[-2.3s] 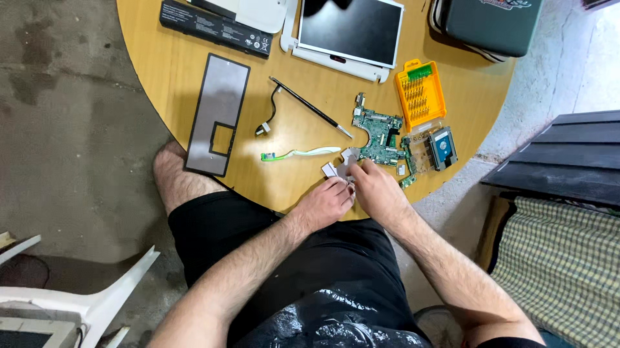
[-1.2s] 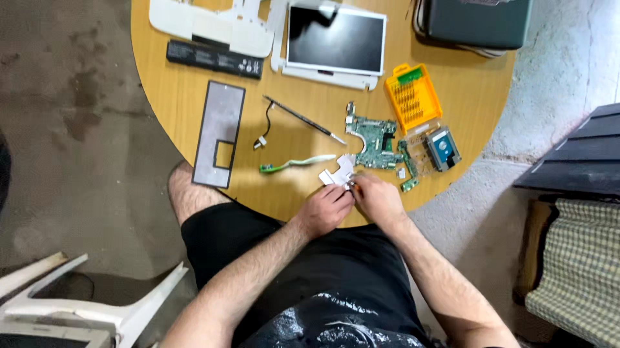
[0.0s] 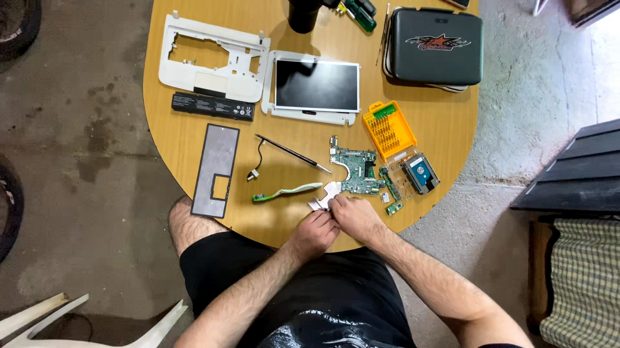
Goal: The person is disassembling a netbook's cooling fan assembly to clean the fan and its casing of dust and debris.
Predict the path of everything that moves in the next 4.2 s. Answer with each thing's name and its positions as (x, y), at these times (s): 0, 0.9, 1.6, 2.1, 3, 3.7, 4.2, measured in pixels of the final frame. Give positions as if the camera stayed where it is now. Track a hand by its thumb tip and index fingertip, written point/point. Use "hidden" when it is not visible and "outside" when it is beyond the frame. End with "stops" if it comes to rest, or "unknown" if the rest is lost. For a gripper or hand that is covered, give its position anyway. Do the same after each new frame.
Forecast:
orange-handled screwdriver: hidden (307, 139) (349, 217) (351, 217) (340, 215) (339, 213) hidden
left hand: (341, 228)/(337, 228) (337, 225)/(337, 221) (332, 230)/(335, 221) (332, 233)/(331, 215) (330, 235)/(330, 213) (331, 230)/(329, 215) (331, 229)/(328, 216)
right hand: (336, 216)/(337, 209) (307, 146)/(314, 143) (345, 221)/(344, 212) (344, 218)/(346, 213) (336, 215)/(337, 212) (335, 216)/(336, 211) (332, 206)/(335, 202)

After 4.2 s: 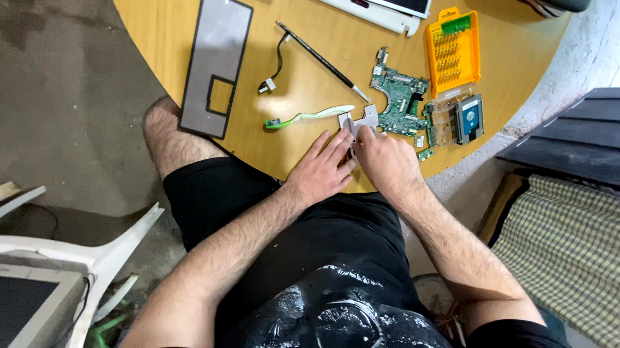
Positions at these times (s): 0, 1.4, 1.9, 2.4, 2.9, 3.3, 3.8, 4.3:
orange-handled screwdriver: hidden (361, 152) (361, 151) (370, 151) (393, 156) (388, 151) (388, 153) (387, 167)
left hand: (355, 174)/(355, 157) (350, 174)/(356, 157) (350, 175)/(357, 157) (349, 174)/(356, 157) (349, 173)/(358, 158) (354, 141)/(349, 128) (363, 136)/(357, 135) (343, 55)/(337, 47)
right hand: (361, 146)/(365, 142) (360, 154)/(356, 141) (361, 155)/(355, 140) (363, 153)/(363, 142) (381, 156)/(381, 145) (376, 149)/(376, 138) (376, 150)/(375, 139) (377, 163)/(376, 157)

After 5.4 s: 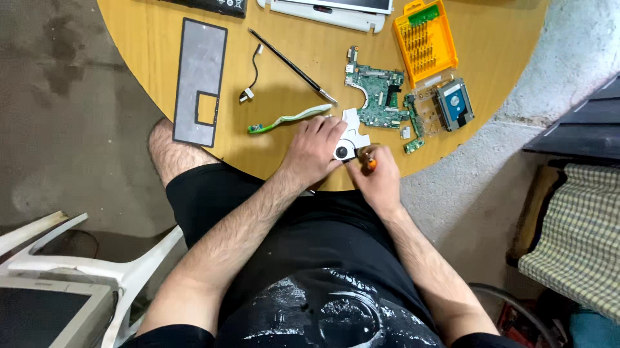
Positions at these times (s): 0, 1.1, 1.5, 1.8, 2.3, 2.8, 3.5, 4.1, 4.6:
silver metal heatsink plate: (350, 133) (254, 82) (205, 67) stops
small black cooling fan: (342, 152) (345, 153) (344, 152) (344, 152) (343, 154) (309, 164) (310, 148) (324, 174) (367, 209)
orange-handled screwdriver: (370, 163) (366, 158) (368, 154) (371, 150) (369, 151) (365, 148) (368, 151) stops
long black paintbrush: (293, 66) (293, 66) (293, 66) (293, 66) (293, 66) (293, 66) (283, 69) (411, 172) (476, 269)
left hand: (336, 164)/(345, 125) (250, 115)/(244, 84) (199, 101)/(201, 69) (330, 153)/(327, 140) (340, 165)/(338, 145) (322, 168)/(313, 152) (312, 151)/(310, 134) (325, 172)/(326, 162) (366, 211)/(370, 201)
right hand: (346, 162)/(366, 164) (346, 159)/(366, 161) (368, 160)/(371, 163) (363, 156)/(370, 150) (361, 156)/(370, 142) (357, 152)/(364, 143) (312, 84)/(313, 81) (372, 176)/(383, 174) (393, 226)/(413, 233)

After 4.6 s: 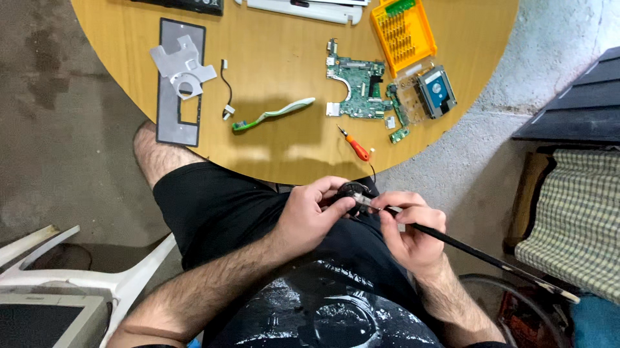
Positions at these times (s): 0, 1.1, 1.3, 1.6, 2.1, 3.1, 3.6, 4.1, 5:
small black cooling fan: (354, 197) (358, 207) (358, 206) (360, 209) (359, 207) (357, 206) (356, 205) (355, 205) (349, 200)
long black paintbrush: (463, 247) (459, 282) (459, 282) (461, 281) (441, 293) (447, 294) (451, 292) (447, 284) (440, 273)
left hand: (353, 199)/(357, 190) (360, 211)/(362, 201) (359, 209)/(361, 199) (362, 214)/(364, 204) (362, 212)/(365, 200) (359, 210)/(362, 200) (358, 208)/(361, 196) (358, 210)/(360, 198) (350, 204)/(354, 193)
right hand: (380, 212)/(400, 217) (380, 230)/(395, 247) (380, 229)/(395, 247) (383, 224)/(396, 243) (375, 230)/(386, 245) (378, 231)/(382, 239) (376, 232)/(382, 241) (374, 222)/(377, 236) (365, 220)/(378, 236)

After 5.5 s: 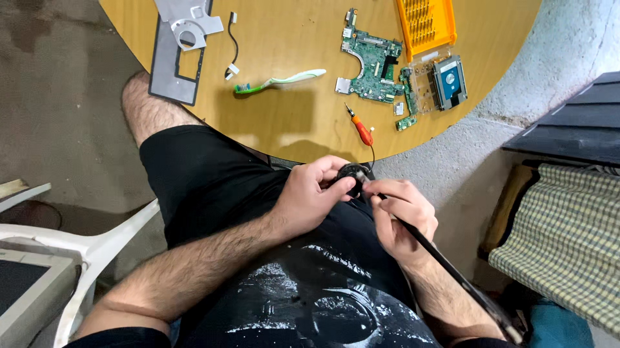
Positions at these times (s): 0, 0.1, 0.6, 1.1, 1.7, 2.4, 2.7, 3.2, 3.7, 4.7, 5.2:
long black paintbrush: (442, 260) (445, 258) (442, 261) (448, 262) (438, 266) (438, 256) (448, 259) (429, 261) (430, 251) (463, 244) (467, 242)
left hand: (353, 182)/(356, 172) (353, 186)/(358, 176) (356, 183)/(359, 174) (357, 186)/(360, 175) (359, 184)/(363, 175) (353, 178)/(359, 170) (353, 179)/(356, 166) (356, 178)/(360, 166) (361, 188)/(365, 174) (354, 174)/(357, 156) (352, 173)/(357, 153)
right hand: (371, 194)/(377, 211) (374, 193)/(378, 211) (373, 191)/(376, 209) (373, 197)/(379, 214) (371, 195)/(380, 209) (372, 186)/(374, 202) (373, 195)/(379, 213) (366, 194)/(374, 207) (380, 184)/(382, 198) (402, 189)/(413, 196) (393, 188)/(410, 198)

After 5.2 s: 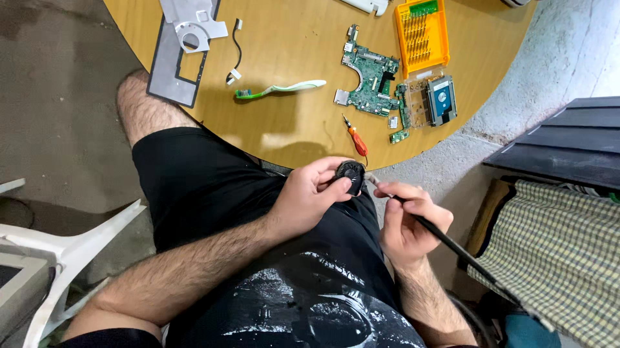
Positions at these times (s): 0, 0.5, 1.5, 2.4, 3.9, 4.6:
small black cooling fan: (350, 178) (350, 180) (348, 184) (347, 184) (359, 187) (343, 193)
long black paintbrush: (459, 252) (448, 251) (416, 269) (448, 242) (432, 226) (403, 247)
left hand: (349, 182)/(354, 163) (347, 182)/(354, 162) (347, 187)/(351, 171) (345, 176)/(354, 171) (347, 187)/(342, 198) (342, 195)/(342, 193)
right hand: (391, 198)/(407, 208) (381, 197)/(394, 206) (361, 195)/(368, 206) (384, 191)/(394, 200) (369, 191)/(365, 195) (355, 202)/(355, 206)

